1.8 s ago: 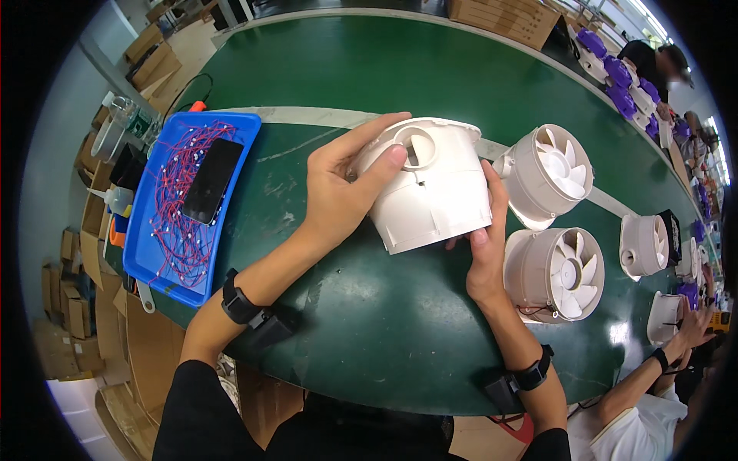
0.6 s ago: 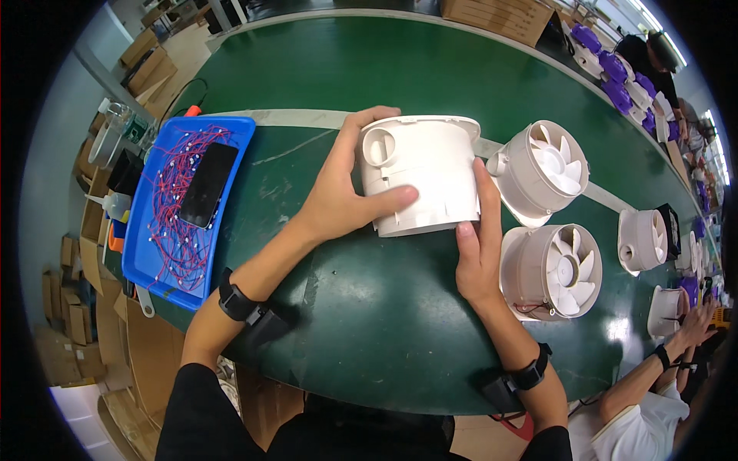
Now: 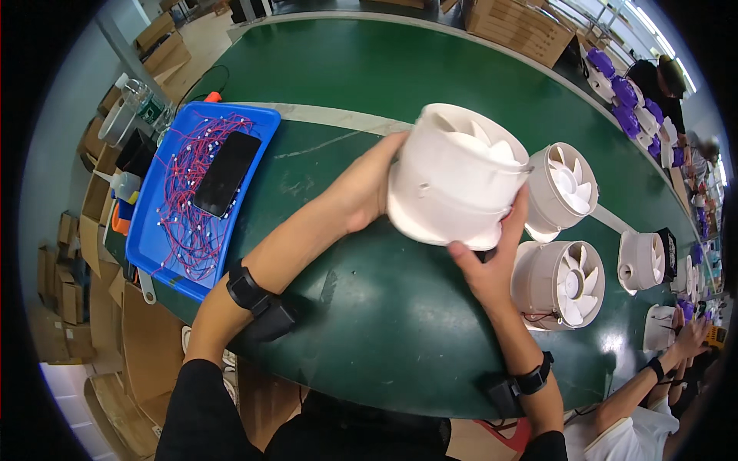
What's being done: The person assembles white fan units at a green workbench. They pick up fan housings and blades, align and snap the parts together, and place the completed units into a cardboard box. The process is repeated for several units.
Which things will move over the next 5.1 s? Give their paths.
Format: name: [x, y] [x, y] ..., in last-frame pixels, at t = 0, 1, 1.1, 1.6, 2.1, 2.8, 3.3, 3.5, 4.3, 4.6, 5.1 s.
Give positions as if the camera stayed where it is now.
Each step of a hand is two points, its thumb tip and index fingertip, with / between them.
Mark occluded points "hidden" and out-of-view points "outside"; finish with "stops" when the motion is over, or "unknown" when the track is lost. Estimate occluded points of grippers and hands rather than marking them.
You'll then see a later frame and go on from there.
white fan unit: [458, 176] [447, 168] [452, 178] [453, 184] [456, 188] [451, 190] [438, 181] [425, 172] [426, 175] [433, 156] [469, 142]
left hand: [409, 129]/[435, 141] [411, 163]/[410, 124] [424, 179]/[418, 125] [427, 196]/[421, 128] [426, 175]/[425, 139] [409, 156]/[427, 133] [424, 195]/[417, 122] [378, 135]/[406, 126] [418, 183]/[400, 129] [430, 187]/[400, 117] [469, 198]/[447, 136]
right hand: [453, 240]/[516, 180] [480, 213]/[513, 168] [468, 228]/[511, 168] [468, 230]/[513, 173] [454, 235]/[512, 175] [452, 241]/[509, 175] [465, 220]/[508, 169] [470, 230]/[492, 177] [482, 217]/[493, 173] [463, 242]/[454, 242] [431, 255]/[417, 253]

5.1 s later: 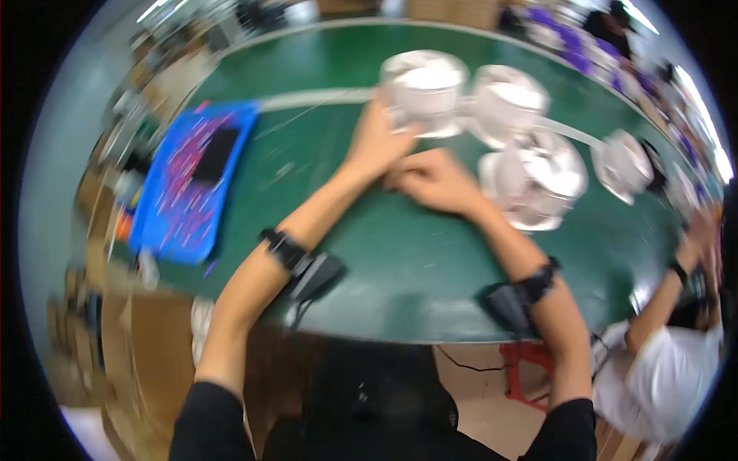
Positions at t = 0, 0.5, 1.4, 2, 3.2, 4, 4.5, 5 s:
white fan unit: [423, 92] [439, 83] stops
white fan unit: hidden [214, 397] [238, 383] [279, 258] [404, 144] [373, 123] [377, 135] [374, 137]
left hand: [426, 125]/[398, 84] [192, 346]/[209, 354] [228, 382]/[223, 386] [213, 214]/[244, 192] [351, 149]/[364, 118] [327, 127]/[360, 123] [346, 140]/[351, 115] [355, 143]/[343, 112]
right hand: [404, 180]/[392, 183] [437, 160]/[430, 169] [442, 156]/[437, 164] [418, 191]/[420, 113] [473, 131]/[428, 145] [462, 136]/[445, 104] [436, 163]/[441, 109] [436, 158]/[438, 111]

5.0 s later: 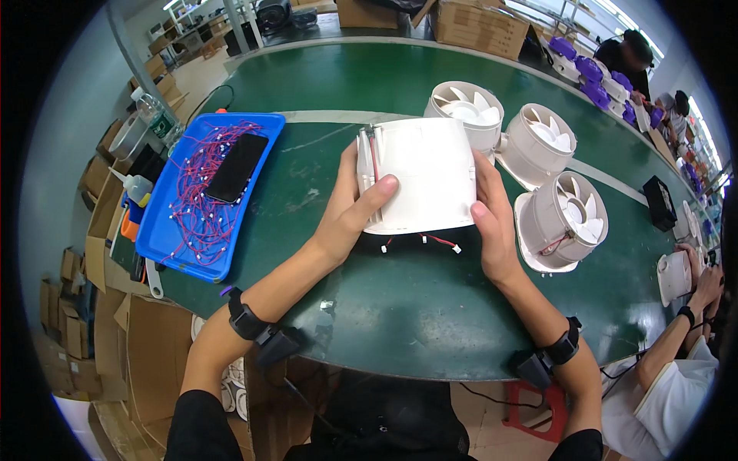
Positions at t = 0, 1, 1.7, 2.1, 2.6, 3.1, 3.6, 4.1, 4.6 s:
white fan unit: [416, 176] [427, 194] [426, 195] [423, 190] [416, 210] [408, 166] [419, 193] [433, 184] [435, 172]
left hand: [394, 181]/[374, 141] [427, 222]/[376, 137] [427, 223]/[378, 137] [417, 205]/[376, 137] [369, 167]/[379, 135] [368, 147]/[378, 147] [393, 177]/[380, 142] [391, 180]/[381, 128] [375, 160]/[396, 150]
right hand: [474, 200]/[472, 149] [454, 205]/[479, 144] [467, 191]/[482, 144] [478, 187]/[479, 142] [460, 219]/[473, 145] [487, 179]/[475, 147] [446, 209]/[473, 143] [485, 182]/[479, 150] [505, 170]/[446, 173]

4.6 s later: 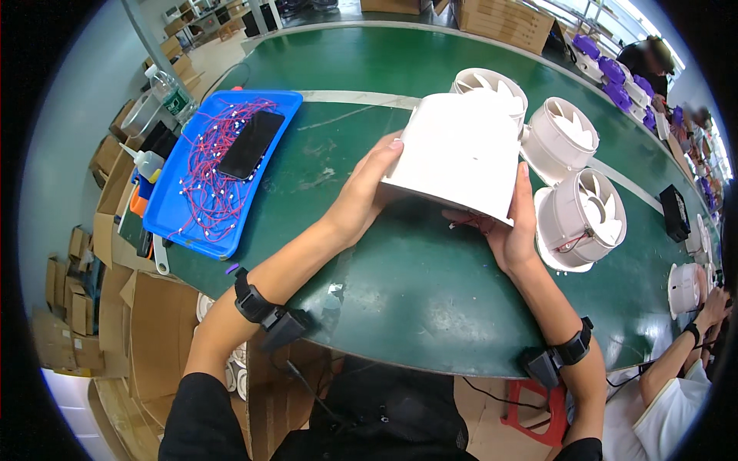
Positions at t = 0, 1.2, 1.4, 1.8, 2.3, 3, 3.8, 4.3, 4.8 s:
white fan unit: [457, 158] [454, 176] [455, 174] [458, 179] [458, 182] [457, 181] stops
left hand: [396, 141]/[418, 133] [430, 186]/[412, 109] [430, 167]/[417, 120] [423, 198]/[417, 118] [427, 200]/[413, 123] [426, 195]/[417, 121] [415, 199]/[414, 110] [418, 184]/[410, 107] [415, 186]/[411, 126]
right hand: [529, 161]/[468, 160] [523, 181]/[509, 128] [529, 179]/[508, 129] [531, 179]/[512, 125] [527, 183]/[513, 128] [526, 180]/[513, 127] [524, 178]/[518, 125] [524, 175]/[517, 126] [519, 174]/[515, 125]

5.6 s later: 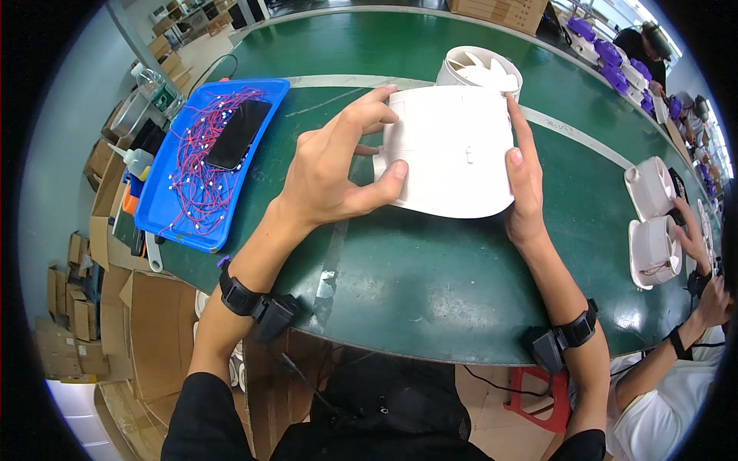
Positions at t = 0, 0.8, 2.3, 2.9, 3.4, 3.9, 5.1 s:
white fan unit: [480, 73] [480, 73] [480, 73] [480, 73] [480, 73] [562, 130] [561, 126]
white fan unit: [447, 151] [448, 149] [413, 128] [459, 183] [468, 202] [608, 243] [570, 196]
left hand: [402, 159]/[390, 109] [392, 150]/[389, 113] [328, 94]/[388, 95] [425, 243]/[460, 154] [453, 105]/[449, 63] [561, 154]/[564, 128] [479, 220]/[489, 185]

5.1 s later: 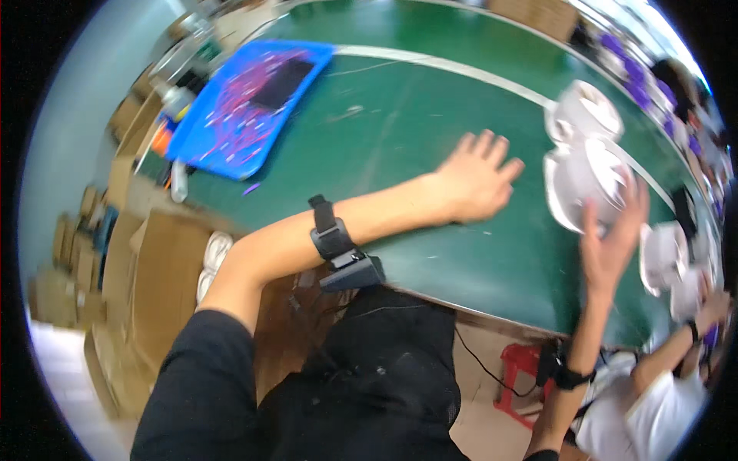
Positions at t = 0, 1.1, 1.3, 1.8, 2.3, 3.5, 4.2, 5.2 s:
white fan unit: [588, 184] [603, 196] stops
white fan unit: hidden hidden hidden hidden hidden [215, 323] [184, 297] [515, 122]
left hand: [503, 189]/[516, 160] [197, 233]/[210, 222] [224, 239]/[227, 233] [243, 242]/[249, 234] [246, 245]/[252, 237] [231, 316]/[218, 320] [167, 283]/[172, 285] [459, 96]/[482, 114]
right hand: [595, 200]/[626, 174] [312, 358]/[296, 325] [357, 355]/[342, 332] [447, 336]/[442, 329] [371, 302]/[376, 297] [470, 330]/[482, 313] [422, 356]/[409, 335] [539, 138]/[550, 119]

